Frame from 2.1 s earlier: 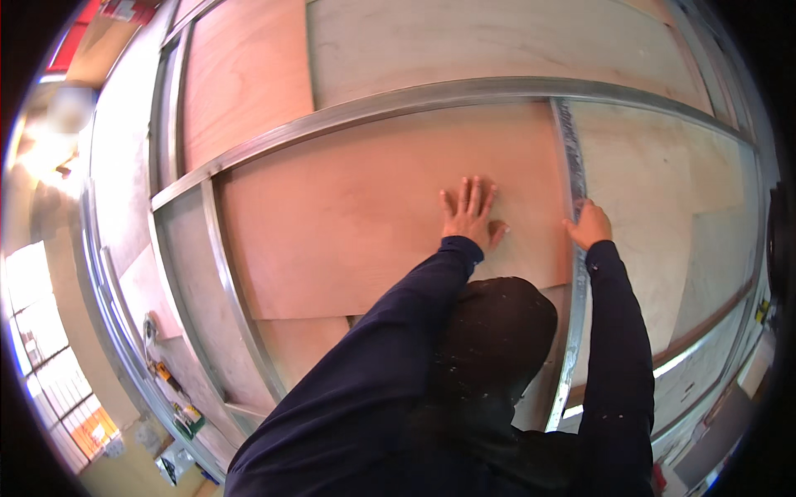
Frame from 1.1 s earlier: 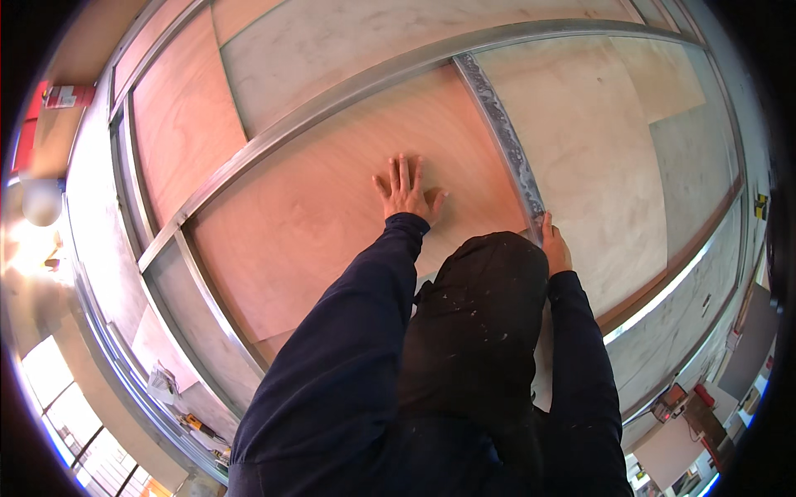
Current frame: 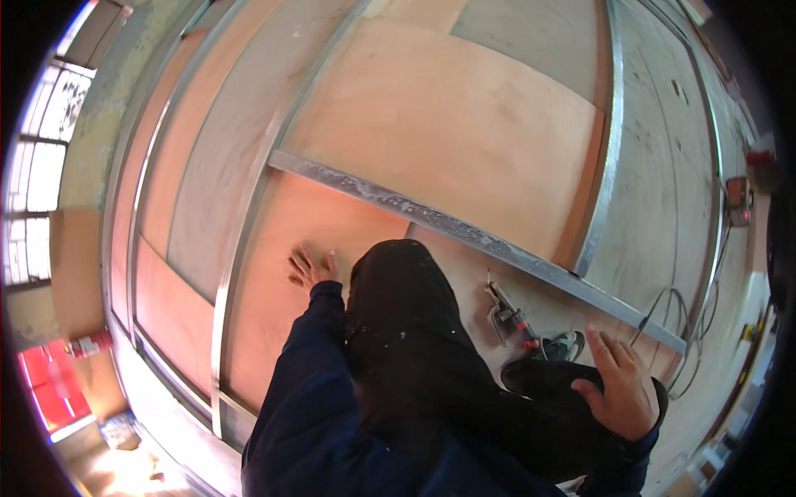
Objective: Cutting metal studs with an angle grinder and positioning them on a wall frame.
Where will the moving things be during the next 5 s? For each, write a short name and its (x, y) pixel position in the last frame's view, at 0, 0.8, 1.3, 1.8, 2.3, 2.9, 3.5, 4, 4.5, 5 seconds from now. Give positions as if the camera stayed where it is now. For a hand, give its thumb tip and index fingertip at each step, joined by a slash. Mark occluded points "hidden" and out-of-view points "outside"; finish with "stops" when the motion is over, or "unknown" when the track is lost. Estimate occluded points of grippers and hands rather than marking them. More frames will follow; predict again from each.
left hand: (332, 253)/(301, 245) (324, 390)/(305, 391) outside/(352, 474) (479, 317)/(445, 253) (644, 410)/(641, 364) (482, 359)/(451, 294) (528, 384)/(515, 344) (638, 390)/(627, 372) (632, 400)/(625, 373) outside
right hand: (578, 386)/(595, 328) (571, 375)/(570, 354) (568, 481)/(570, 473) outside outside outside outside outside outside (695, 408)/(690, 405)

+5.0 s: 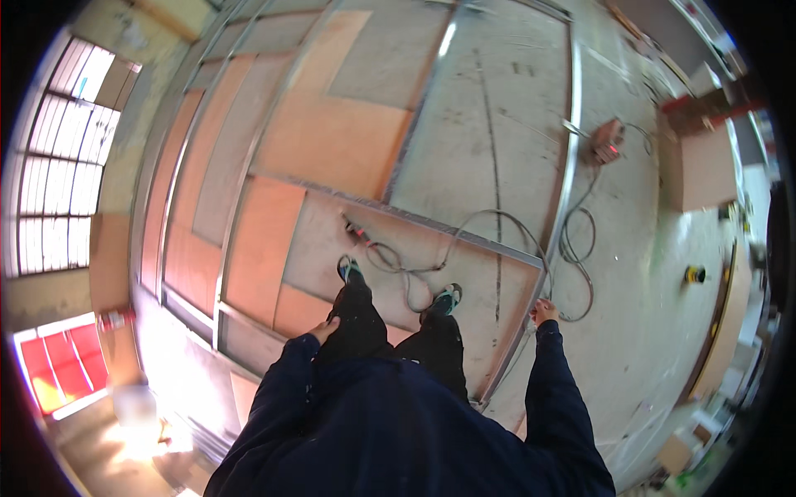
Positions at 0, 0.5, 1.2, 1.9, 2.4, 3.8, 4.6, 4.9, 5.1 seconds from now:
red-handled welding electrode holder: (357, 232) (357, 232) (361, 231) (346, 239) (322, 152) (329, 155) (335, 135) (333, 141) (333, 141)
left hand: (339, 320)/(336, 324) (334, 317)/(304, 306) (306, 306)/(287, 294) (315, 304)/(299, 296) (311, 279)/(301, 282) (284, 262)/(281, 268) (263, 253)/(251, 252) (269, 248)/(252, 246) (268, 247)/(251, 247)
right hand: (538, 300)/(535, 299) (392, 276)/(391, 276) (377, 246)/(381, 234) (369, 252)/(375, 243) (333, 158)/(344, 153) (348, 165)/(354, 161) (351, 145)/(356, 141) (355, 147)/(361, 135) (354, 157)/(357, 146)

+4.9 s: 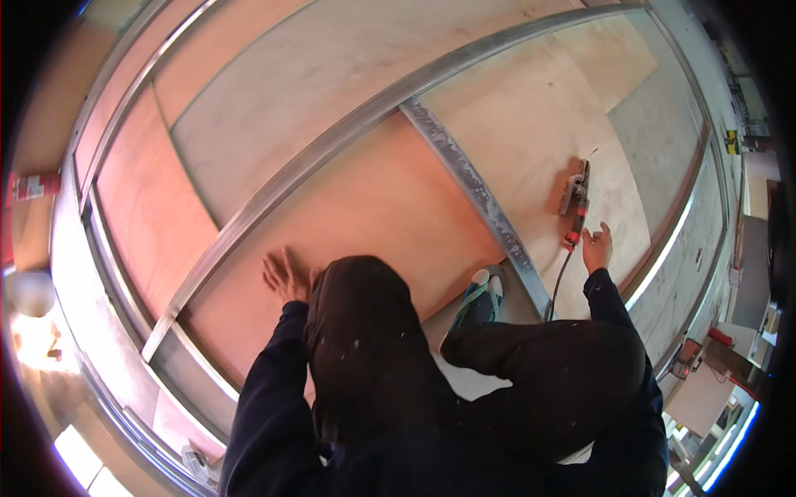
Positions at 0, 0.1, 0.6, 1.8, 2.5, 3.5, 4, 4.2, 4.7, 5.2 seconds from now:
mottled gray metal stud: (495, 217) (495, 217) (495, 217) (495, 217) (495, 217) (471, 188) (471, 180) (470, 180) (470, 180) (475, 185)
left hand: (313, 267)/(281, 248) (312, 265)/(279, 246) (339, 341)/(340, 320) (355, 344)/(331, 322) (313, 335)/(305, 318) (290, 247)/(278, 233) (448, 197)/(440, 148) (448, 202)/(440, 149) (448, 202)/(439, 147) (449, 158)/(460, 155)
right hand: (581, 230)/(598, 221) (576, 249)/(592, 239) (543, 281)/(553, 261) (612, 222)/(609, 203) (579, 285)/(587, 267) (473, 224)/(495, 204) (482, 229)/(493, 207) stops

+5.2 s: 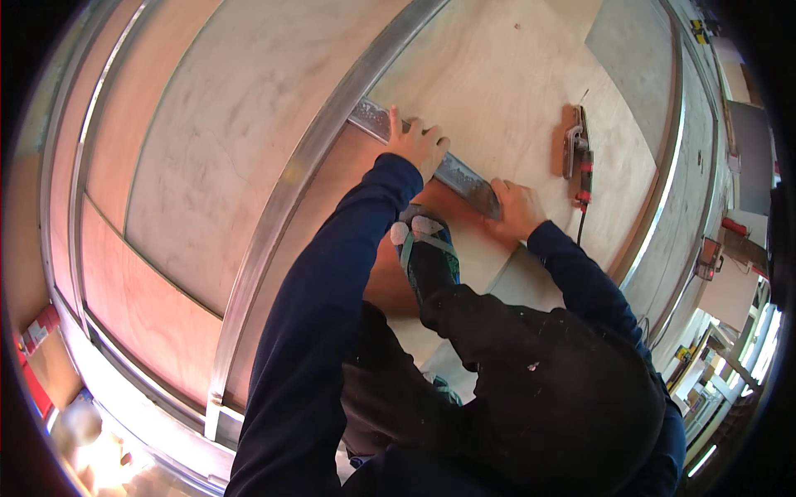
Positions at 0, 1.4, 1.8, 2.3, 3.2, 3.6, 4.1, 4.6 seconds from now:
mottled gray metal stud: (473, 188) (472, 188) (470, 189) (472, 187) (478, 191) (486, 195) (479, 194) (504, 212)
left hand: (428, 152)/(440, 144) (348, 113)/(326, 110) (342, 112)/(320, 109) (339, 110)/(319, 105) (341, 109)/(314, 103) (407, 167)/(419, 123) (437, 188)/(434, 143) (436, 195)/(429, 144)
right hand: (487, 215)/(497, 189) (486, 218)/(495, 193) (480, 216)/(486, 191) (484, 218)/(492, 191) (487, 218)/(492, 192) (486, 217)/(490, 191) (486, 219)/(493, 192) (507, 236)/(515, 211)

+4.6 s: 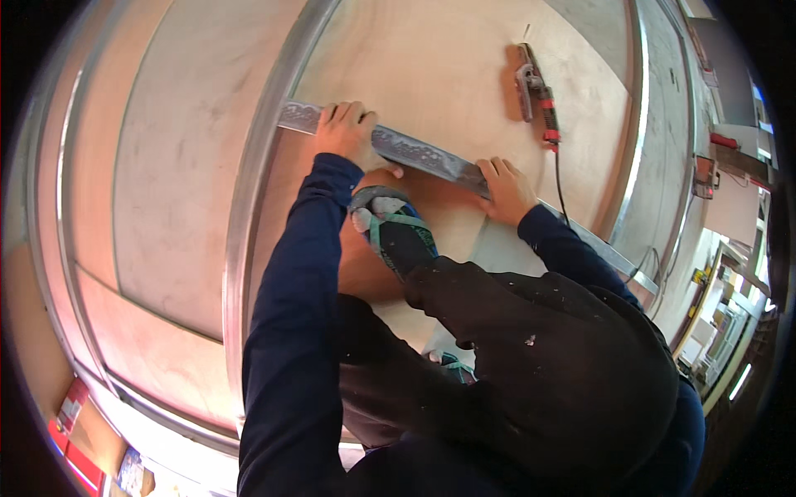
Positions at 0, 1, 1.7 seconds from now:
mottled gray metal stud: (460, 173) (456, 168) (450, 160)
left hand: (394, 171)/(374, 122) (394, 161)/(368, 115) (286, 111)/(261, 111)
right hand: (481, 195)/(483, 168) (513, 206)/(513, 183) (513, 209)/(513, 184)

